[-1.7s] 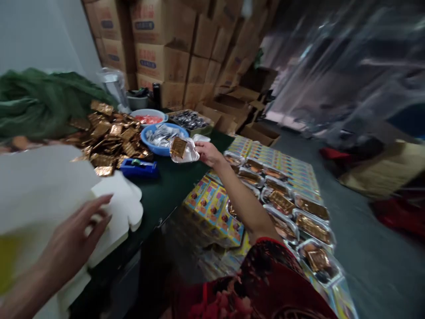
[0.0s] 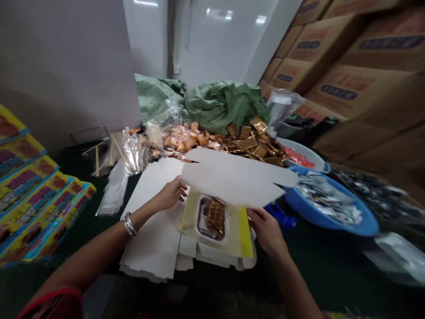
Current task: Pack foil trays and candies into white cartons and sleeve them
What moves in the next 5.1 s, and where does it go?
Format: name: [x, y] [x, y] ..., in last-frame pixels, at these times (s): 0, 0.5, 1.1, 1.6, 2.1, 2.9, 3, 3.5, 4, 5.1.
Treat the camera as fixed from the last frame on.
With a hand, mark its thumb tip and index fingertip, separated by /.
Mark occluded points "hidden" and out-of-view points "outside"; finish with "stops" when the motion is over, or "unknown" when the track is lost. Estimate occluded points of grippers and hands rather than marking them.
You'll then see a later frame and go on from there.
white carton with colorful printed outside: [218, 213] [223, 221] [220, 218] [220, 212] [221, 217] [209, 204] [209, 203] [226, 217] stops
foil tray with gold packet: [213, 219] [219, 224] [217, 225] [217, 219] [216, 222] [241, 245] [241, 245] [241, 245] [238, 236] [233, 231]
orange wrapped candy: hidden hidden hidden hidden [171, 140] [208, 215] [203, 213] [205, 220] [206, 216] [200, 219]
left hand: [181, 190]/[186, 186] [189, 162]/[187, 155] [187, 150]/[192, 141] [202, 144]/[202, 139] [176, 144]/[176, 132] [185, 222]/[210, 230] [183, 223]/[204, 225] [192, 227]/[188, 234] [196, 228]/[190, 232] [199, 208]/[198, 201]
right hand: [243, 209]/[243, 209] [240, 216]/[246, 212] [242, 213]/[244, 211] [245, 211]/[244, 211] [243, 213]/[241, 209] [241, 213]/[236, 208] [240, 213]/[236, 207] [263, 230]/[264, 227] [243, 235]/[241, 234] [230, 235]/[227, 225]

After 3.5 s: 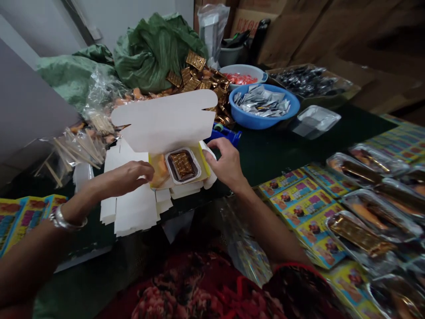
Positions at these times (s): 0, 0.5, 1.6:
left hand: [150, 178]/[151, 184] [159, 178]/[157, 183] [158, 163]/[155, 159]
right hand: [205, 151]/[206, 148] [197, 163]/[197, 164] [190, 170]/[187, 164]

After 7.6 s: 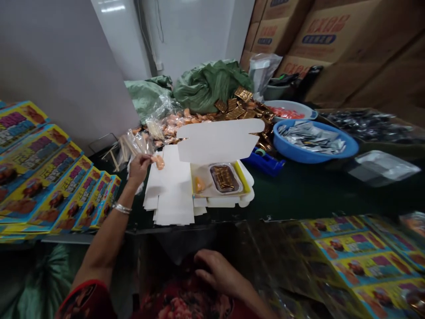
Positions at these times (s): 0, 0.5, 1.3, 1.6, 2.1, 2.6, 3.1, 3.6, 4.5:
white carton with colorful printed outside: [218, 169] [218, 169] [214, 169] [217, 175] [215, 185] [215, 193] [215, 185] [214, 162] [201, 181]
pinkish-orange wrapped candy: [158, 161] [190, 175] hidden hidden hidden hidden hidden hidden hidden
left hand: [151, 158]/[150, 158] [183, 166]/[183, 166] [186, 155]/[184, 159] [198, 174]/[195, 169] [191, 179]/[193, 172] [198, 183]/[205, 175] [199, 196]/[211, 189] [203, 163]/[207, 151] [173, 164]/[175, 166]
right hand: [199, 274]/[194, 270] [199, 293]/[196, 286] [250, 150]/[251, 154] [250, 161]/[245, 161] [244, 183]/[240, 170] [244, 187]/[236, 178] [233, 192]/[236, 192] [222, 165]/[222, 153] [213, 181]/[208, 172]

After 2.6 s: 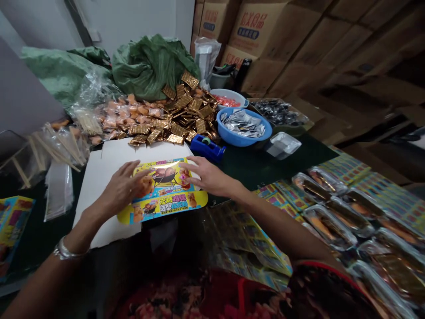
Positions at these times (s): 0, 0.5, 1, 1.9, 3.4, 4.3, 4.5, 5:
white carton with colorful printed outside: [163, 189] [162, 181] [158, 157] [143, 180] [155, 179] [159, 178] [158, 177] [152, 179]
left hand: [141, 183]/[149, 172] [142, 199]/[157, 187] [142, 161]/[146, 145] [94, 170]/[102, 170] [138, 183]/[144, 162] [140, 181]/[151, 161] [139, 180]/[150, 160] [147, 178]/[164, 164]
right hand: [188, 179]/[181, 170] [175, 187]/[180, 186] [163, 160]/[163, 146] [152, 181]/[146, 171] [180, 162]/[173, 162] [186, 170]/[173, 162] [184, 172]/[171, 162] [180, 181]/[165, 167]

